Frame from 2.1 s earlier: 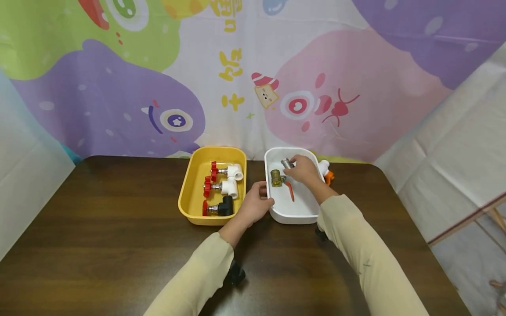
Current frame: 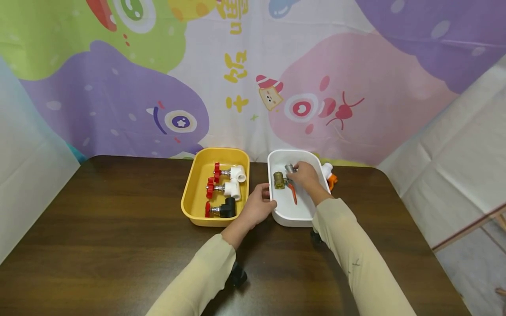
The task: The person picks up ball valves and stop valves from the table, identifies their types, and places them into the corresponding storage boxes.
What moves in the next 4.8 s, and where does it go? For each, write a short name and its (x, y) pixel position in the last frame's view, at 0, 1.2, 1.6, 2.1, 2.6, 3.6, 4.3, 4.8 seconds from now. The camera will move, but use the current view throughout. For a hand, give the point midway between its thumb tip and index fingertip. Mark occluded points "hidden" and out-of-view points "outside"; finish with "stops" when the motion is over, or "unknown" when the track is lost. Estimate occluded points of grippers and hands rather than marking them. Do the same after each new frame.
right hand: (287, 172) (287, 172) (287, 171) (287, 165) (290, 156) (322, 156) (326, 165) (324, 170)

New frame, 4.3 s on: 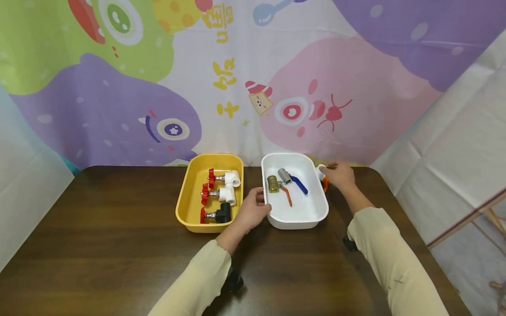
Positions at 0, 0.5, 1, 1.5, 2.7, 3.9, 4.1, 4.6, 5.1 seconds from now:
white ball valve with orange lever: (323, 176) (323, 175) (322, 174) (324, 176) (328, 173) (332, 167) (331, 167) (330, 165) (322, 166)

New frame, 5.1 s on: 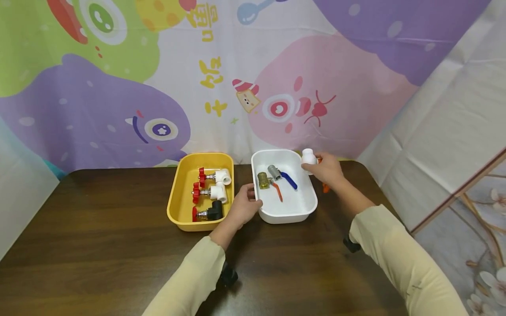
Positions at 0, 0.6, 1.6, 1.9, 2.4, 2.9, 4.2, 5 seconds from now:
white ball valve with orange lever: (310, 161) (300, 163) (289, 170) (288, 172) (284, 175) (280, 183) (276, 191) (273, 195)
right hand: (304, 161) (295, 163) (285, 169) (283, 171) (280, 174) (275, 181) (270, 189) (267, 193)

